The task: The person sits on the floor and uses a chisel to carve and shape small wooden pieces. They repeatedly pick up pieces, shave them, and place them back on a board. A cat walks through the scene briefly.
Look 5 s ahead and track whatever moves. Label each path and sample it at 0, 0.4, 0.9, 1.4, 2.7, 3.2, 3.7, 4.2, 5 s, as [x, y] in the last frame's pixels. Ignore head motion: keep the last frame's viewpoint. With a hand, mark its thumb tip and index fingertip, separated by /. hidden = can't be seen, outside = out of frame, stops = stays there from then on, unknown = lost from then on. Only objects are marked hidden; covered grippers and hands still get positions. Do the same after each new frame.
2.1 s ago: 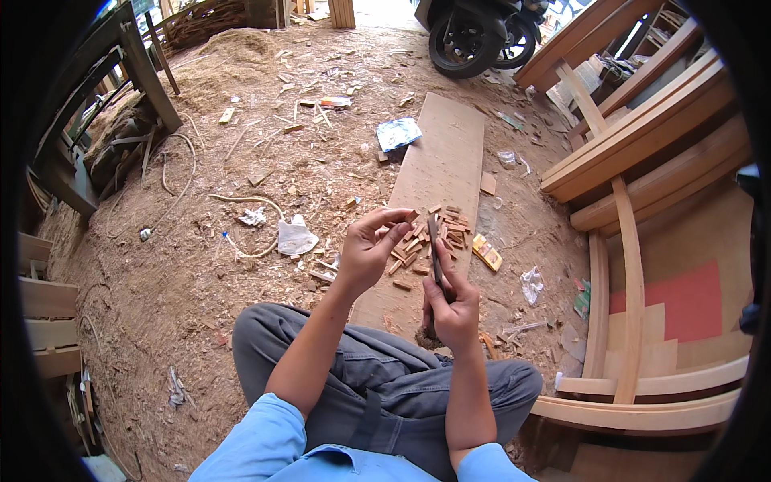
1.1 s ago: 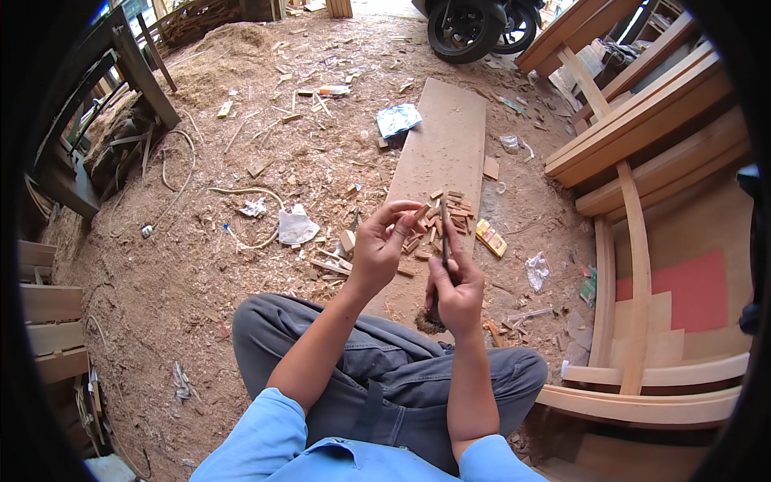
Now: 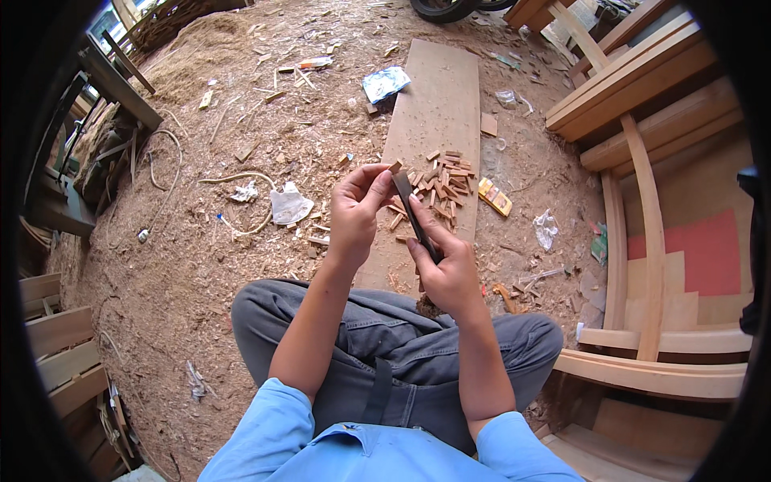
chisel with frayed wooden handle: [420, 234] [416, 231] [474, 219] [416, 226] [412, 225] [450, 220] [414, 227] [414, 224] [415, 232]
small wooden peg: [394, 169] [393, 166] [417, 197] [377, 166] [400, 168] [398, 173] [389, 171] [397, 173] [397, 180]
left hand: [385, 175]/[393, 169] [390, 175]/[393, 173] [409, 195]/[412, 195] [370, 175]/[377, 171] [397, 182]/[399, 173] [392, 179]/[402, 178] [382, 174]/[394, 180] [394, 179]/[402, 180] [393, 183]/[399, 187]
right hand: [413, 245]/[414, 201] [407, 237]/[413, 194] [483, 192]/[498, 170] [406, 236]/[411, 196] [405, 224]/[416, 192] [442, 216]/[456, 180] [403, 237]/[405, 202] [407, 233]/[413, 199] [407, 234]/[413, 199]

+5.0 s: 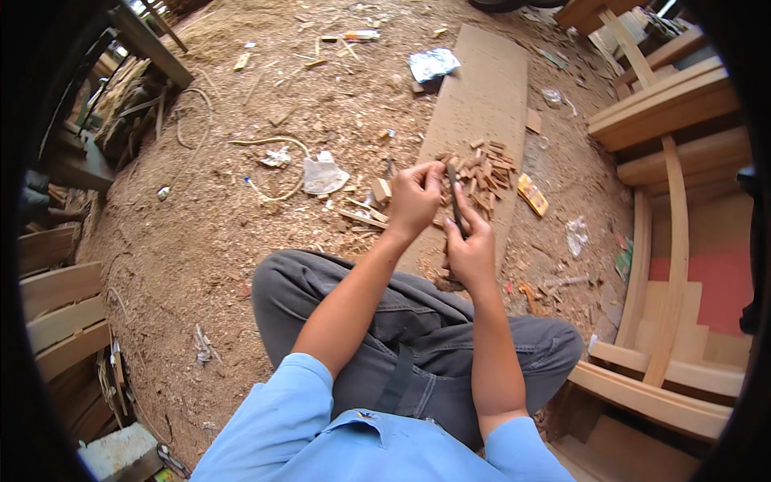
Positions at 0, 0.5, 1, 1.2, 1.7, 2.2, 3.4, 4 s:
chisel with frayed wooden handle: [457, 219] [494, 218] [460, 215] [506, 204] [454, 217] [515, 211] [500, 221] [451, 212]
small wooden peg: [443, 163] [470, 179] [445, 164] [466, 188] [439, 164] [455, 185] [458, 177] [441, 166]
left hand: [440, 166]/[445, 171] [461, 181]/[466, 180] [444, 173]/[447, 174] [459, 191]/[462, 191] [436, 168]/[436, 168] [448, 183]/[449, 179] [453, 179]/[455, 183] [442, 174]/[442, 167]
right hand: [448, 220]/[458, 185] [477, 207]/[490, 178] [455, 218]/[463, 186] [497, 196]/[514, 170] [444, 221]/[450, 189] [506, 196]/[522, 180] [496, 204]/[509, 183] [451, 209]/[460, 180]

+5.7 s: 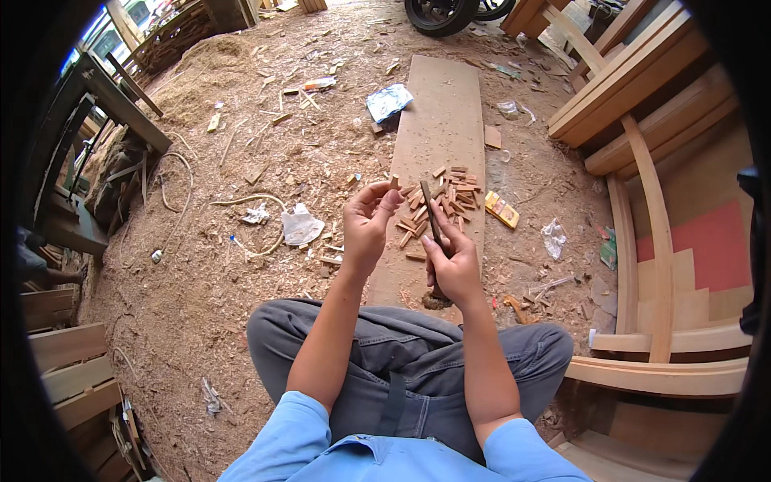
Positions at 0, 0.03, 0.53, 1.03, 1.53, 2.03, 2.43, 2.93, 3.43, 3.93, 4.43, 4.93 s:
chisel with frayed wooden handle: [436, 236] [435, 236] [416, 241] [516, 227] [415, 241] [516, 227] [420, 237] [458, 225] [459, 224] [413, 245] [417, 238] [436, 230]
small wooden peg: [393, 183] [393, 183] [391, 183] [410, 196] [384, 185] [414, 208] [384, 188] [424, 222] [387, 187] [378, 182] [397, 194] [401, 196]
left hand: [393, 192]/[399, 190] [393, 191]/[397, 189] [391, 193]/[390, 189] [410, 209]/[412, 204] [381, 194]/[384, 189] [416, 219]/[417, 213] [381, 197]/[386, 190] [418, 222]/[421, 215] [382, 196]/[396, 187] [373, 191]/[380, 185] [393, 198]/[393, 193] [399, 203]/[396, 196]
right hand: [422, 239]/[429, 203] [423, 241]/[429, 204] [412, 249]/[413, 209] [512, 210]/[527, 188] [411, 252]/[409, 211] [509, 208]/[525, 189] [413, 246]/[413, 206] [453, 216]/[467, 191] [450, 222]/[464, 192] [407, 255]/[405, 210] [411, 243]/[416, 209] [429, 234]/[437, 201]

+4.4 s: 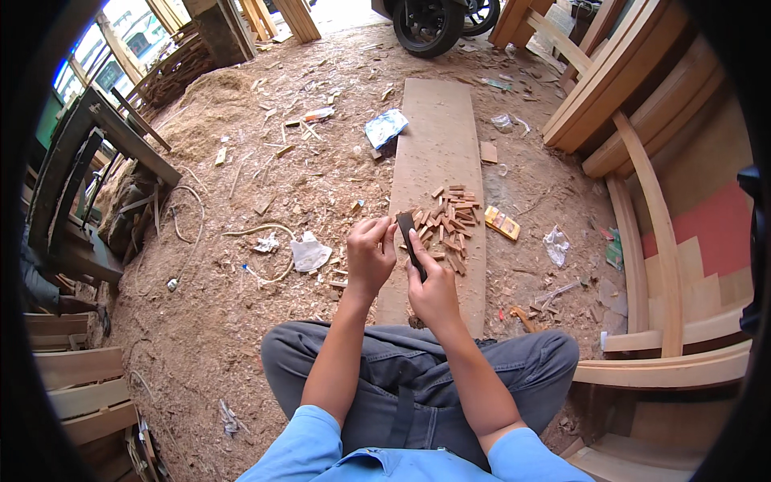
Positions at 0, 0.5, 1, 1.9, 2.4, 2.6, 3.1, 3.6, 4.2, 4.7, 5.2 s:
chisel with frayed wooden handle: [416, 261] [434, 252] [414, 262] [417, 265] [476, 246] [437, 253] [417, 264] [424, 258] [432, 260] [431, 256] [439, 264]
small wooden peg: [394, 222] [399, 223] [393, 224] [395, 230] [409, 241] [394, 220] [395, 226] [397, 221] [409, 242] [384, 214] [376, 209]
left hand: [391, 226]/[391, 221] [397, 230]/[394, 224] [392, 229]/[389, 225] [393, 232]/[391, 230] [406, 239]/[404, 237] [394, 227]/[393, 224] [396, 231]/[395, 229] [396, 229]/[394, 228] [411, 246]/[411, 241] [384, 222]/[383, 216] [373, 219]/[376, 215]
right hand: [411, 267]/[413, 234] [427, 257]/[433, 224] [408, 268]/[409, 237] [411, 271]/[410, 241] [465, 237]/[476, 216] [432, 255]/[438, 227] [413, 269]/[414, 241] [419, 264]/[422, 232] [423, 256]/[428, 234] [422, 262]/[427, 233] [432, 265]/[442, 245]

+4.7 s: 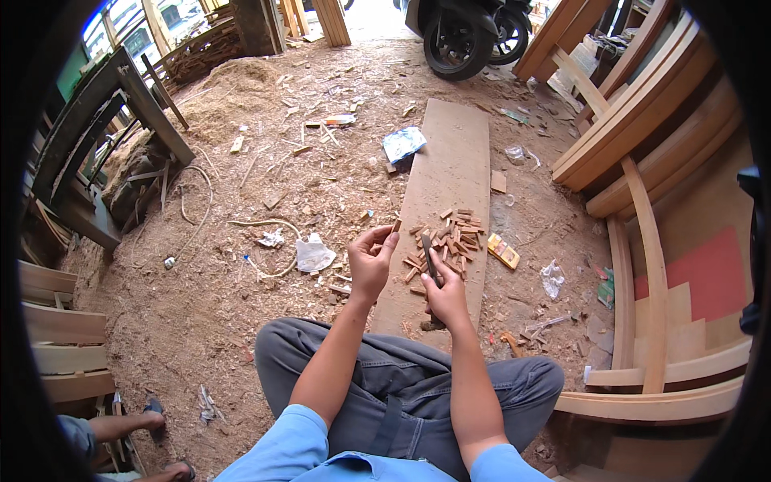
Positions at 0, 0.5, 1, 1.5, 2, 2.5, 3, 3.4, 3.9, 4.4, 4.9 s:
chisel with frayed wooden handle: [434, 274] [438, 283] [467, 271] [462, 269] [462, 270] [454, 275] [454, 272] [448, 265] [421, 275] [418, 280] [484, 271]
small wooden peg: [396, 227] [389, 221] [418, 282] hidden hidden hidden hidden hidden hidden hidden hidden
small wooden peg: hidden hidden hidden hidden hidden hidden hidden [417, 232] [391, 228] [399, 234] [414, 245]
left hand: [395, 235]/[395, 229] [386, 230]/[388, 226] [415, 284]/[412, 280] [411, 294]/[410, 288] [417, 291]/[415, 285] [408, 286]/[405, 278] [411, 286]/[409, 270] [416, 241]/[414, 233] [389, 234]/[388, 226] [398, 239]/[399, 230] [412, 247]/[412, 240]
right hand: [425, 278]/[433, 251] [432, 283]/[444, 265] [458, 268]/[477, 254] [454, 266]/[472, 251] [453, 267]/[471, 252] [446, 271]/[462, 255] [444, 270]/[459, 255] [438, 268]/[454, 248] [412, 284]/[418, 247] [411, 286]/[416, 254] [474, 259]/[488, 242]

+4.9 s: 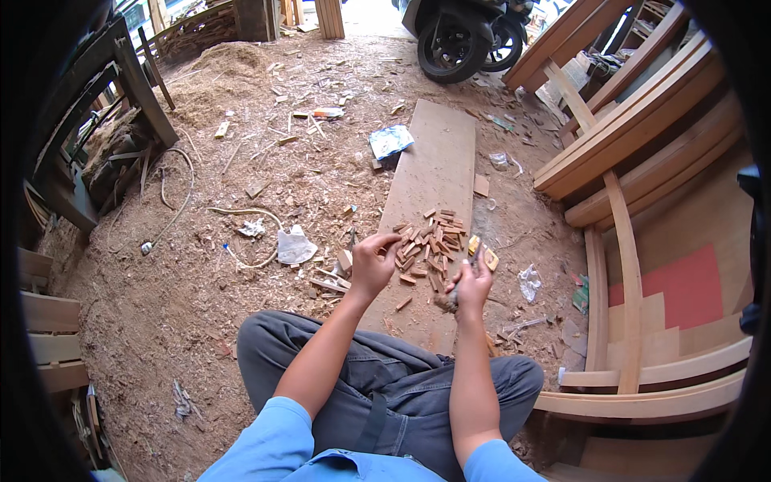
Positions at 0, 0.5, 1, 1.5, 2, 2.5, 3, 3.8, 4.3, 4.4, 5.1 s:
chisel with frayed wooden handle: [467, 271] [405, 275] [396, 275] [464, 270] [436, 267] [444, 261] [430, 267] [419, 280] [408, 281] stops
small wooden peg: [401, 242] [389, 235] [388, 239] [401, 245] [391, 236] [385, 279] [383, 294] stops
left hand: [398, 244]/[398, 237] [390, 237]/[389, 233] [386, 242]/[387, 237] [399, 246]/[399, 243] [390, 241]/[388, 232] [387, 280]/[385, 274] [381, 295]/[381, 287] [383, 295]/[385, 289] [386, 295]/[383, 288] [387, 293]/[384, 285] [381, 289]/[384, 282]
right hand: [459, 259]/[472, 243] [396, 280]/[401, 251] [391, 280]/[398, 255] [456, 268]/[474, 255] [445, 272]/[444, 242] [435, 263]/[442, 261] [421, 254]/[429, 256] [425, 259]/[416, 267] [414, 259]/[406, 270] stops

